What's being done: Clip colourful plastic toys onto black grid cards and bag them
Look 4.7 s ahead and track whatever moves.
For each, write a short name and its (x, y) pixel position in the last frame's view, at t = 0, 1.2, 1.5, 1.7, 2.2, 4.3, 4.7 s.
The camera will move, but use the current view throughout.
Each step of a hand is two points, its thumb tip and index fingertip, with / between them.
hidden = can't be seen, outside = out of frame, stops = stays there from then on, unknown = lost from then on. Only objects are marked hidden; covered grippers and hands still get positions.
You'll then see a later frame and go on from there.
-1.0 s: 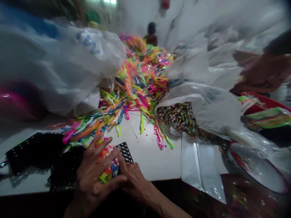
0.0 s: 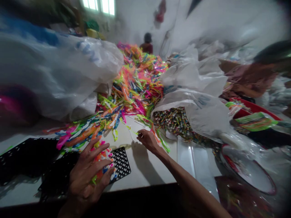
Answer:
black grid card with toys: (116, 165) (118, 162) (117, 162) (117, 162) (116, 163) (115, 160) (110, 160)
yellow-green plastic toy: (132, 130) (113, 171) (115, 172) (114, 171) (114, 172) hidden hidden
yellow-green plastic toy: hidden (157, 125) (157, 125) (153, 120) (126, 147) hidden hidden
left hand: (109, 165)/(113, 163) (106, 162)/(111, 155) (107, 160)/(111, 154) (106, 160)/(111, 155) (108, 160)/(112, 156) (106, 162)/(113, 156) (105, 163)/(111, 156)
right hand: (139, 137)/(138, 136) (120, 170)/(119, 167) (157, 122)/(153, 124) (156, 124)/(154, 126) (127, 160)/(132, 161) (116, 114)/(117, 109) (128, 124)/(125, 124)

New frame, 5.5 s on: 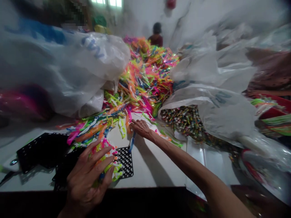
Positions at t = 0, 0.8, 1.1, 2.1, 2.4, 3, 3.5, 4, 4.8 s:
blue and white plastic toy: (132, 141) (129, 140) (126, 143) hidden hidden hidden hidden hidden hidden
orange and white plastic toy: hidden hidden hidden (119, 130) (131, 133) (121, 138) (113, 155) hidden hidden
blue and white plastic toy: hidden hidden hidden hidden hidden (121, 124) (121, 124) (124, 130) (125, 138)
left hand: (110, 165)/(115, 157) (109, 168)/(113, 167) (111, 167)/(114, 167) (106, 165)/(115, 157) (106, 164)/(114, 156) (107, 164)/(116, 155) stops
right hand: (135, 127)/(132, 127) (125, 158)/(124, 156) (125, 160)/(125, 161) (130, 126)/(128, 127) (141, 141)/(142, 142) (121, 157)/(125, 157) (123, 161)/(120, 162) (119, 126)/(121, 125) (135, 127)/(133, 127)

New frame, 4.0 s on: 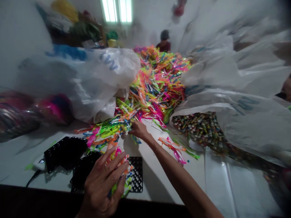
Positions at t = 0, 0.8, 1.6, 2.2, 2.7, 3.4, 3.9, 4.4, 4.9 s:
blue and white plastic toy: (135, 137) (136, 146) (135, 145) hidden hidden hidden hidden hidden hidden
orange and white plastic toy: hidden hidden hidden hidden hidden (116, 139) (117, 138) (152, 211) (181, 204)
left hand: (120, 174)/(129, 165) (121, 173)/(129, 163) (120, 174)/(129, 165) (122, 175)/(129, 160) (122, 177)/(127, 161) (164, 191)/(167, 196) (161, 188)/(156, 194) (160, 178)/(161, 180) (178, 202)/(175, 196)
right hand: (129, 133)/(131, 132) (145, 134)/(143, 134) (134, 164)/(136, 165) (128, 143)/(124, 146) (135, 139)/(134, 142) (165, 180)/(164, 177) (125, 135)/(126, 130) (153, 148)/(152, 148) (178, 182)/(177, 179)

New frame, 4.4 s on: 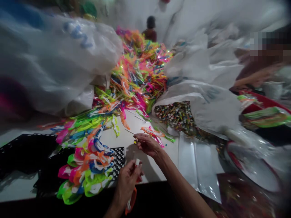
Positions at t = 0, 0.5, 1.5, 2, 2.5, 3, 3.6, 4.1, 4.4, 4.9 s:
orange and white plastic toy: (132, 194) (158, 182) outside outside (155, 200) (128, 133) (113, 134) (107, 146) hidden hidden
left hand: (141, 162)/(142, 165) (157, 180)/(154, 176) outside outside outside/(159, 192) (97, 162)/(103, 138) (95, 164)/(97, 140) (99, 160)/(106, 136) (101, 174)/(97, 143) (94, 173)/(102, 152)
right hand: (136, 136)/(135, 136) (157, 164)/(156, 161) (176, 212)/(178, 210) (173, 207)/(174, 206) (164, 193)/(161, 195) (125, 151)/(127, 150) (117, 149)/(118, 150) (117, 150)/(114, 149) (103, 122)/(101, 115) (105, 129)/(106, 119)

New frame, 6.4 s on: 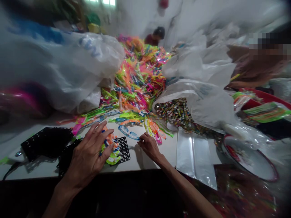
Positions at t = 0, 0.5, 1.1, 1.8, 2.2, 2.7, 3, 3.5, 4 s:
blue and white plastic toy: (129, 133) (132, 132) (113, 156) hidden hidden hidden hidden hidden hidden
blue and white plastic toy: (123, 120) (123, 120) (123, 120) (127, 127) (126, 139) (130, 130) (119, 150) hidden hidden
orange and white plastic toy: (127, 128) (127, 128) (127, 128) (127, 128) (127, 128) (127, 128) (127, 128) (125, 137) (132, 128)
left hand: (111, 145)/(113, 132) (112, 144)/(115, 132) (117, 150)/(115, 131) (114, 147)/(114, 131) (115, 146)/(115, 131) (114, 146)/(115, 131) (114, 147)/(116, 129) (112, 148)/(115, 147) (112, 148)/(116, 145)
right hand: (140, 142)/(139, 142) (135, 146)/(135, 147) (128, 160)/(124, 162) (141, 137)/(140, 137) (138, 155)/(138, 155) (129, 149)/(127, 151) (127, 153)/(126, 156) (133, 128)/(128, 126) (146, 127)/(144, 127)

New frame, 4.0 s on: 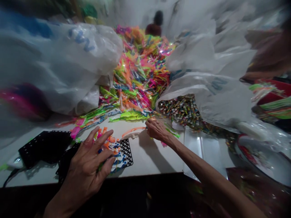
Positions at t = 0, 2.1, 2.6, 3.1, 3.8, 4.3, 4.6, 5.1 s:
black grid card with toys: (121, 154) hidden (124, 153) (119, 154) (119, 154) (125, 148) (124, 147) (112, 160)
yellow-green plastic toy: (131, 116) (131, 116) (131, 116) (130, 115) (130, 125) (128, 127) (114, 147) hidden
yellow-green plastic toy: hidden hidden hidden (141, 126) (141, 126) (141, 126) (141, 126) (134, 130)
right hand: (149, 128)/(147, 127) (248, 141)/(238, 139) (147, 113)/(144, 114) (143, 116)/(140, 117) (135, 139)/(137, 138) (128, 145)/(126, 144) (124, 150)/(116, 137) (148, 121)/(147, 125)

